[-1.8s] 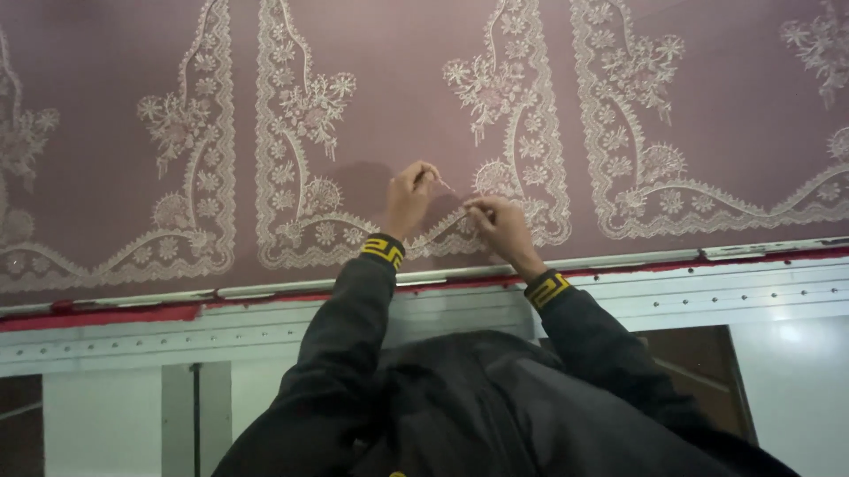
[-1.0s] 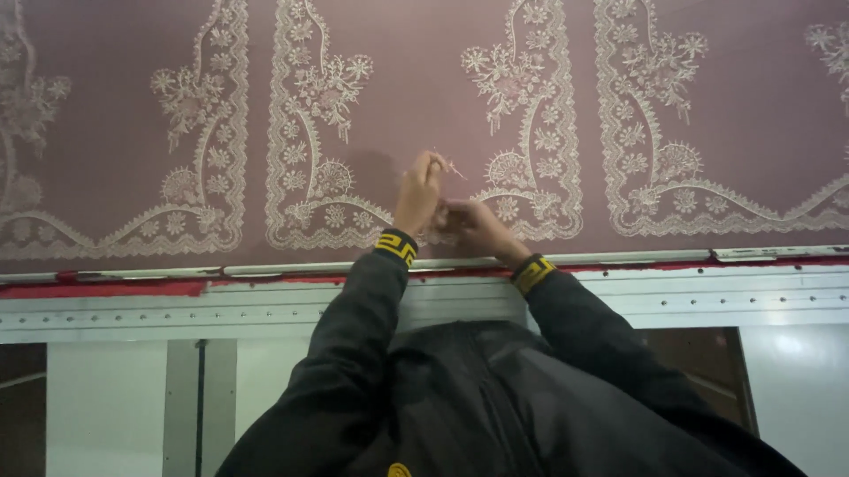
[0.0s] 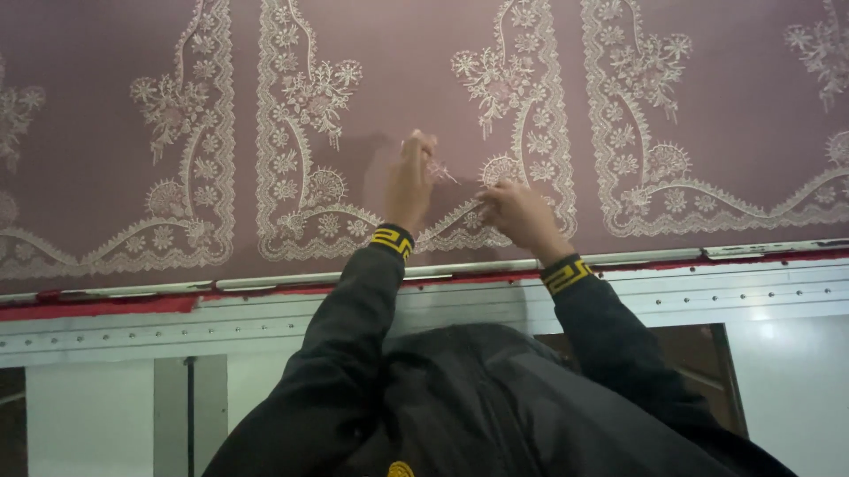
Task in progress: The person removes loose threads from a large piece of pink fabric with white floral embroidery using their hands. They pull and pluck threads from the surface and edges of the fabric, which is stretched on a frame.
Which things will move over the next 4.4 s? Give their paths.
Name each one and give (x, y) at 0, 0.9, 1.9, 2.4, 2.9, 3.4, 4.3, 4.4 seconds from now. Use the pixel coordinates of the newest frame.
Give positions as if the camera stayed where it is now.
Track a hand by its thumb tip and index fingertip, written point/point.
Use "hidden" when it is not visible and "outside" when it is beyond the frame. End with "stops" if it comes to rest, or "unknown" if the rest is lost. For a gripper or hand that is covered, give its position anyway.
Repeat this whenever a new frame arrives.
left hand: (431, 162)/(430, 156) (474, 212)/(477, 211) (466, 212)/(474, 203) (456, 225)/(462, 219) (410, 220)/(401, 179) (413, 249)/(407, 248) (407, 235)/(411, 233) (406, 235)/(412, 233)
right hand: (483, 216)/(476, 204) (500, 206)/(495, 200) (489, 214)/(484, 209) (462, 228)/(458, 219) (460, 221)/(447, 188) (444, 215)/(437, 175) (424, 244)/(415, 237) (426, 245)/(416, 236)

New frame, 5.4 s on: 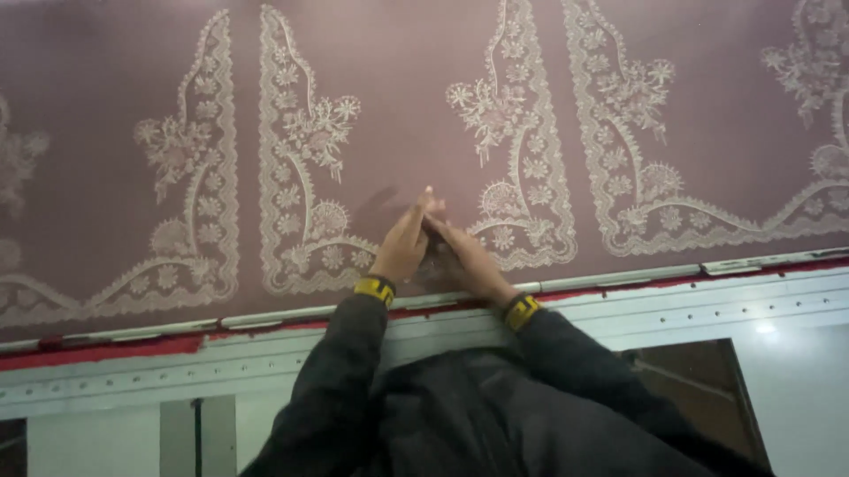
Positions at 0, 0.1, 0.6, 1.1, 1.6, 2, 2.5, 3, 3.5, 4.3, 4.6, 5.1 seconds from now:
clump of loose pink threads: (435, 208) (431, 220) (452, 224) (442, 228) (483, 229) hidden hidden hidden hidden hidden hidden hidden
left hand: (424, 231)/(429, 196) (428, 234)/(428, 211) (448, 248)/(434, 192) (447, 232)/(437, 229) (482, 228)/(482, 225) (474, 219)/(468, 218) (429, 216)/(430, 216) (408, 231)/(412, 232) (409, 233)/(414, 229) (428, 215)/(430, 217) (422, 214)/(425, 219) (422, 219)/(424, 223)
right hand: (433, 249)/(422, 219) (453, 222)/(442, 215) (470, 234)/(477, 198) (480, 240)/(468, 227) (493, 261)/(483, 238) (502, 260)/(499, 223) (475, 225)/(469, 224) (434, 204)/(432, 214) (418, 181)/(419, 208) (440, 198)/(441, 210) (424, 220)/(418, 212) (425, 232)/(423, 218)

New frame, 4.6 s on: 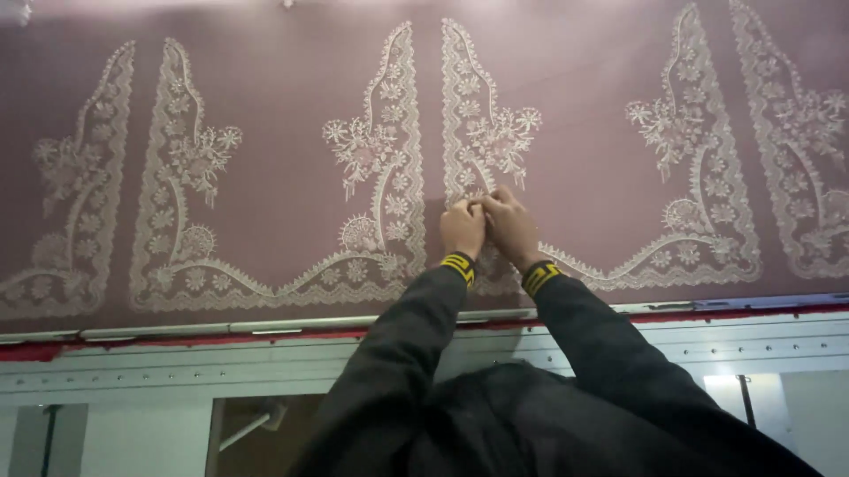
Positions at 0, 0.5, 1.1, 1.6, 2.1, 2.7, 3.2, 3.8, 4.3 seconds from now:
left hand: (474, 205)/(473, 211) (473, 211)/(471, 216) (463, 209)/(463, 214) (490, 231)/(485, 239) (528, 240)/(531, 242) (531, 267)/(533, 261) (552, 261)/(544, 265) (520, 283)/(525, 273) (561, 269)/(548, 273)
right hand: (480, 212)/(473, 202) (482, 226)/(480, 210) (465, 222)/(468, 216) (498, 257)/(489, 244) (530, 272)/(525, 259) (578, 281)/(569, 266) (554, 275)/(554, 272) (564, 273)/(564, 268) (554, 274)/(551, 264)

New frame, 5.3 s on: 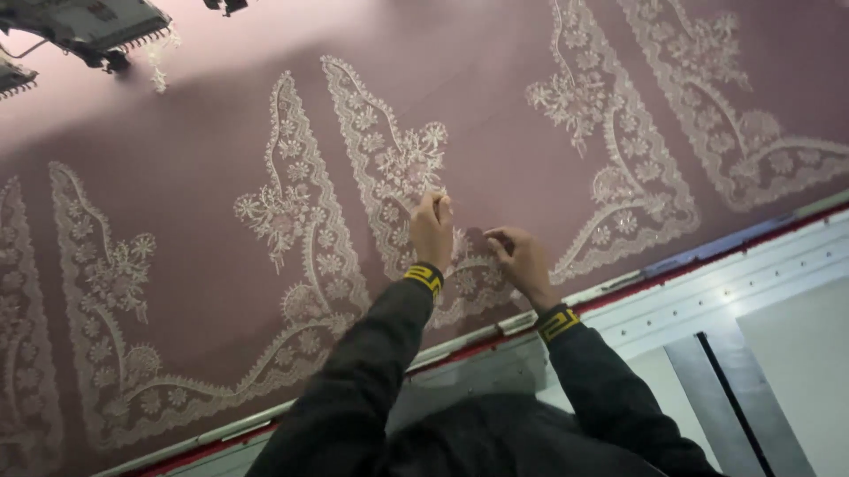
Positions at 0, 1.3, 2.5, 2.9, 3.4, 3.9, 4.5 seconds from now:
left hand: (444, 199)/(445, 202) (414, 160)/(411, 166) (531, 108)/(535, 112) (569, 78)/(568, 87) (561, 105)/(566, 105) (510, 121)/(505, 104) (506, 127)/(501, 120)
right hand: (490, 239)/(485, 234) (432, 148)/(427, 143) (571, 107)/(560, 109) (574, 108)/(565, 106) (580, 58)/(586, 63) (569, 95)/(560, 95) (561, 118)/(551, 113)

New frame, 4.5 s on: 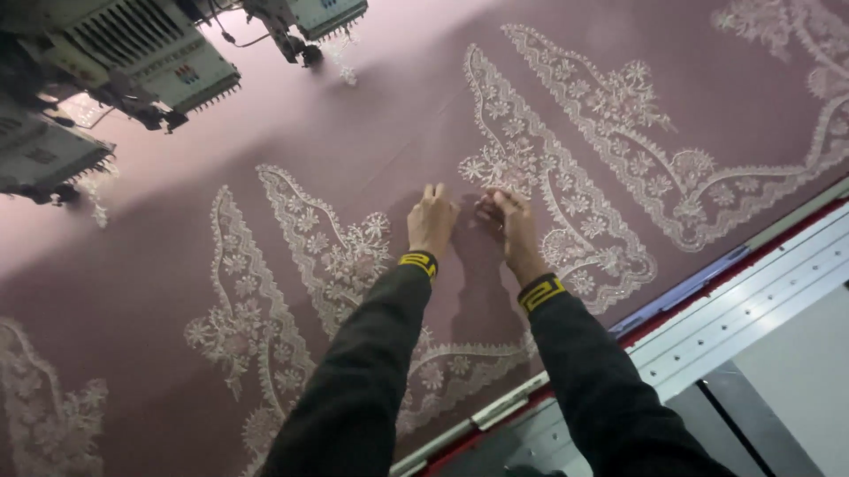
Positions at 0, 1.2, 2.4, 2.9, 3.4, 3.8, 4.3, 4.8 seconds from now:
left hand: (449, 207)/(443, 200) (405, 204)/(409, 204) (349, 205)/(349, 208) (329, 225)/(334, 234) (344, 227)/(354, 238) (387, 251)/(398, 240) (419, 159)/(430, 155) (470, 118)/(480, 116)
right hand: (498, 195)/(487, 189) (400, 223)/(398, 228) (391, 222)/(384, 217) (353, 206)/(357, 198) (358, 200)/(356, 197) (442, 146)/(439, 140) (473, 151)/(461, 143) (490, 118)/(480, 113)

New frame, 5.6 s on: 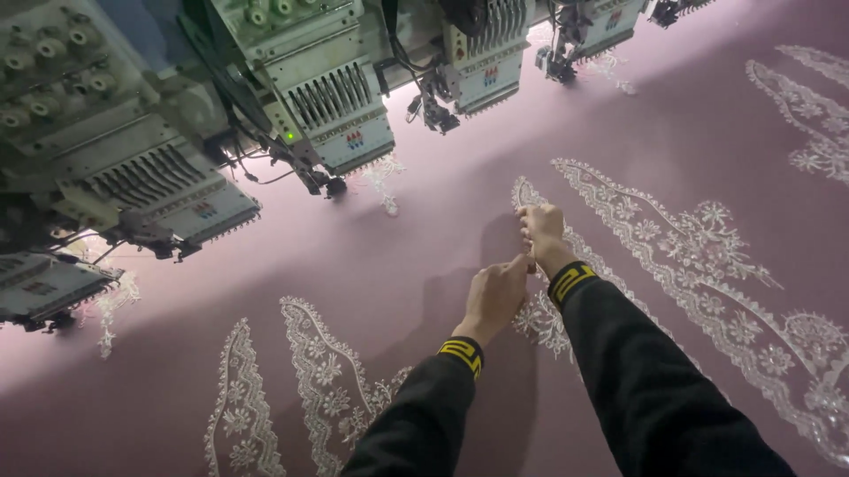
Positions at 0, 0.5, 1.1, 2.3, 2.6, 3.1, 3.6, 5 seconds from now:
left hand: (522, 277)/(525, 270) (482, 315)/(487, 313) (416, 446)/(414, 414) outside/(416, 439) outside/(448, 451) outside/(457, 461) outside/(456, 465) outside
right hand: (526, 210)/(516, 214) (490, 317)/(491, 317) (502, 430)/(491, 411) (526, 453)/(549, 410) (559, 441)/(554, 414) (568, 369)/(573, 368) (580, 345)/(577, 349) outside

